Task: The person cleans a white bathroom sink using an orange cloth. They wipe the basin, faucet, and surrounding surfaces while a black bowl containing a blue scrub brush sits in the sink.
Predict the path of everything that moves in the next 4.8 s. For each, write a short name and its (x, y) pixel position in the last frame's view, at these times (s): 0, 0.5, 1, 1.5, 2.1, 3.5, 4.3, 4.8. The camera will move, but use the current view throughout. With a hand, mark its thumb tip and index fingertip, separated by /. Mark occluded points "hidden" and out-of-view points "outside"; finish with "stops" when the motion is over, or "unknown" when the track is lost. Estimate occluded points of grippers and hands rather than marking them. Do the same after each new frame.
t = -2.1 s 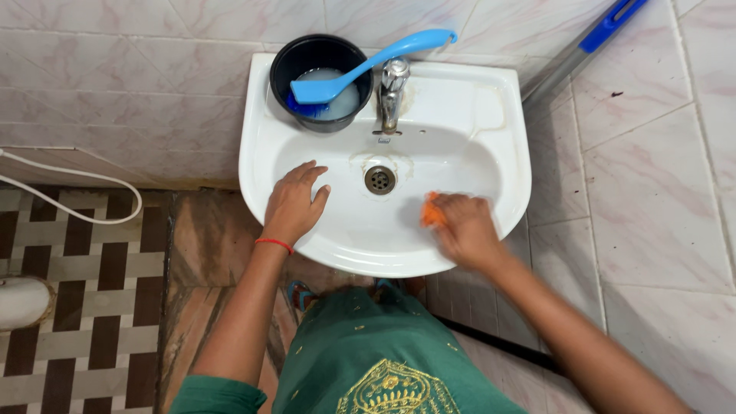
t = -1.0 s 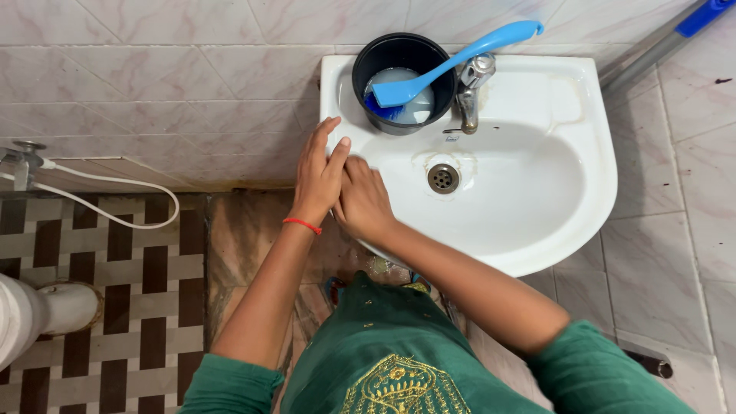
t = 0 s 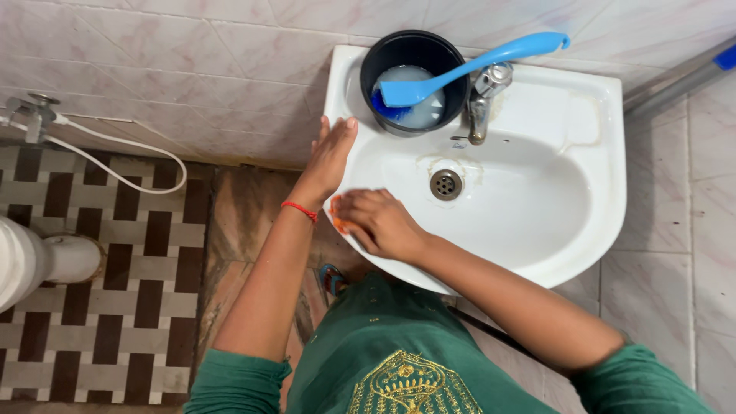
orange cloth: (340, 216) (371, 244) (403, 273) (351, 207) (377, 250) (387, 268) (372, 252) (376, 250)
left hand: (350, 124)/(351, 118) (349, 122)/(342, 111) (348, 128)/(342, 115) (356, 128)/(346, 109) (353, 128)/(347, 108) (326, 132)/(349, 122) (333, 136)/(343, 114) (334, 135)/(342, 114)
right hand: (348, 228)/(339, 218) (343, 202)/(339, 195) (412, 282)/(397, 279) (351, 215)/(338, 208) (384, 260)/(374, 252) (394, 277)/(381, 273) (381, 262)/(368, 254) (386, 262)/(375, 261)

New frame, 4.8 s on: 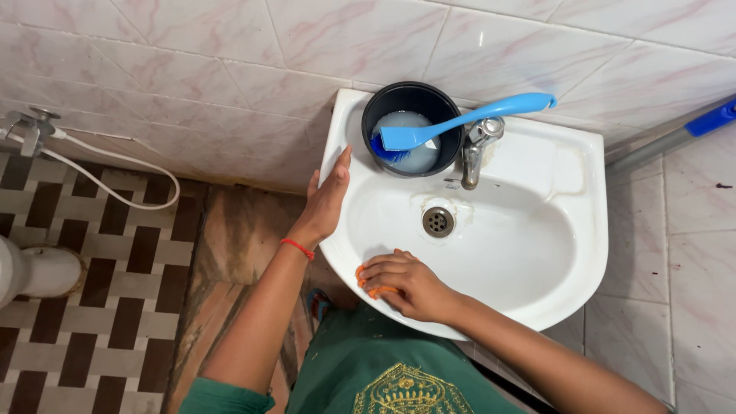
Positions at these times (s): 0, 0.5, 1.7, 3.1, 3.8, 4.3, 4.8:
orange cloth: (370, 283) (364, 274) (378, 253) (429, 227) (436, 227) (484, 228) (405, 221)
left hand: (340, 171)/(346, 148) (347, 171)/(350, 149) (383, 200)/(358, 164) (385, 203)/(363, 173) stops
right hand: (379, 295)/(369, 293) (373, 285)/(361, 280) (375, 258)/(365, 230) (441, 240)/(434, 227) (445, 233)/(437, 223) (487, 238)/(488, 217) (413, 237)/(401, 212)

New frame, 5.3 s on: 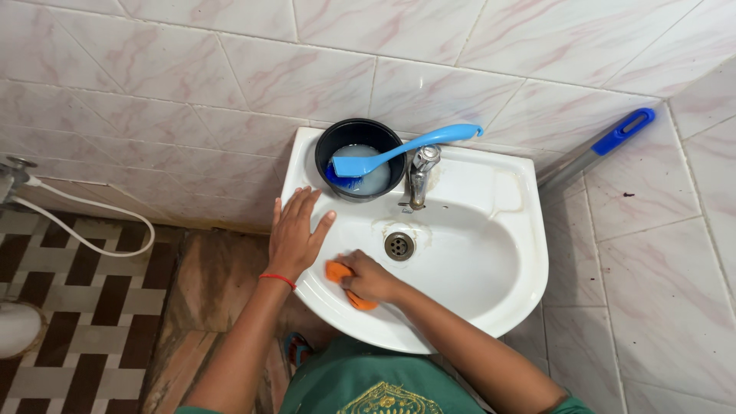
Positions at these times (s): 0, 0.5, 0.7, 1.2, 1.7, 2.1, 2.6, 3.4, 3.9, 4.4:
orange cloth: (348, 284) (397, 218) (421, 205) (475, 305) (501, 331) (457, 266) (370, 180) (343, 173) (361, 168) (367, 169)
black bowl: (360, 160) (359, 161) (359, 165) (367, 226) (377, 250) (391, 247) stops
blue scrub brush: (400, 149) (400, 151) (399, 153) (416, 231) (419, 261) (409, 250) (435, 253) stops
left hand: (334, 214)/(317, 192) (343, 187)/(312, 169) (339, 190)/(319, 166) (332, 239)/(325, 206) (340, 260)/(341, 226) (359, 251)/(358, 222) (339, 191)/(329, 176) (331, 178)/(311, 155) (333, 182)/(326, 159) (333, 184)/(326, 156)
right hand: (350, 285)/(341, 267) (400, 221)/(400, 197) (413, 192)/(414, 189) (462, 299)/(450, 287) (487, 330)/(471, 319) (447, 264)/(436, 249) (375, 189)/(380, 171) (347, 194)/(346, 158) (366, 179)/(366, 158) (365, 180)/(368, 163)

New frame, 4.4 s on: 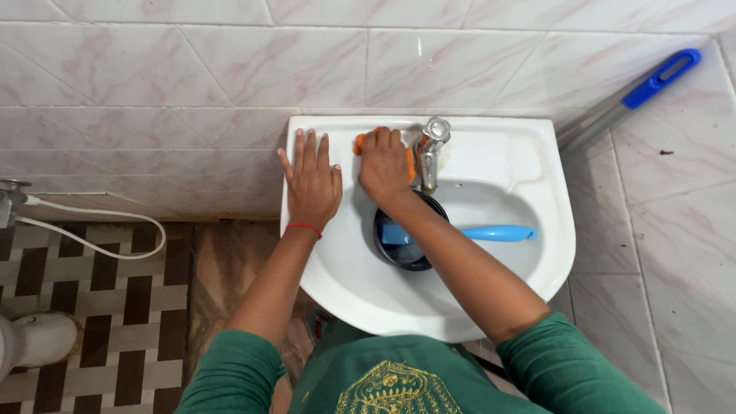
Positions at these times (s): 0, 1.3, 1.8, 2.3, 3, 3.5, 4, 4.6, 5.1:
orange cloth: (370, 147) (347, 144) (339, 152) (320, 169) (345, 198) (332, 232) (346, 187) (345, 171) (357, 152)
left hand: (336, 168)/(325, 139) (300, 147)/(271, 126) (300, 158)/(281, 136) (282, 154)/(275, 138) (262, 156)/(281, 140) (268, 156)/(283, 139) (282, 158)/(284, 139) (291, 160)/(284, 140) (300, 166)/(287, 142)
right hand: (370, 159)/(370, 141) (309, 158)/(300, 139) (318, 164)/(310, 150) (325, 170)/(306, 158) (307, 215)/(300, 205) (306, 243)/(297, 228) (330, 187)/(326, 182) (314, 188)/(313, 183) (314, 172)/(310, 165)

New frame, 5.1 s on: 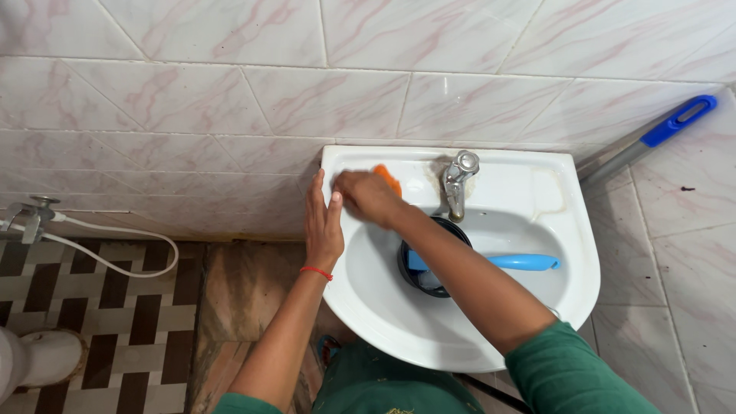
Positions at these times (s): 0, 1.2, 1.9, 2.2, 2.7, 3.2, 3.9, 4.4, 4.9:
orange cloth: (385, 182) (363, 172) (419, 174) (389, 195) (361, 288) (360, 235) (363, 299) (361, 288) (436, 319)
left hand: (335, 195)/(320, 171) (338, 202)/(314, 175) (351, 200)/(327, 173) (348, 204)/(325, 175) (300, 193)/(314, 177) (307, 194)/(316, 176) (364, 219)/(341, 189) (362, 222)/(347, 199) (351, 229)/(345, 200)
right hand: (343, 200)/(339, 193) (329, 177)/(326, 158) (407, 176)/(430, 158) (342, 181)/(355, 161) (355, 310)/(337, 298) (341, 258)/(329, 251) (370, 310)/(346, 286) (360, 302)/(348, 292) (427, 341)/(421, 338)

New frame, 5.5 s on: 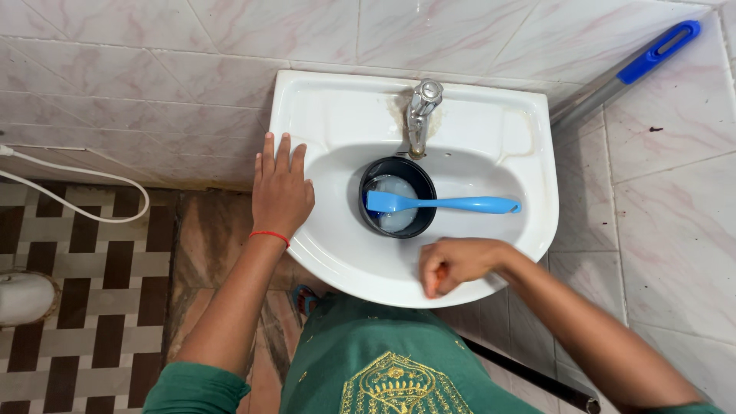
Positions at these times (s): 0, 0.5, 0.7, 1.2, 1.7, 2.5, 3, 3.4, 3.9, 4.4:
orange cloth: (440, 274) (407, 284) (421, 281) (489, 257) (483, 249) (477, 248) (434, 251) (415, 213) (423, 197) hidden
black bowl: (397, 197) (397, 197) (397, 197) (397, 197) (395, 201) (345, 112) (347, 105) stops
blue scrub brush: (437, 204) (437, 204) (437, 204) (437, 204) (440, 200) (391, 87) stops
left hand: (305, 183)/(299, 148) (305, 180)/(300, 145) (304, 182)/(298, 146) (367, 204)/(346, 174) (353, 210)/(352, 181) (310, 135)/(294, 104) (332, 174)/(301, 156) (350, 185)/(344, 173) (350, 190)/(344, 177) (353, 194)/(346, 185)
right hand: (441, 298)/(434, 296) (401, 298)/(403, 293) (413, 299)/(415, 294) (433, 276)/(433, 272) (424, 262)/(429, 264) (421, 261)/(424, 262) (427, 265)/(426, 243) (393, 232)/(405, 197) (426, 210)/(404, 201) (392, 215)/(395, 205)

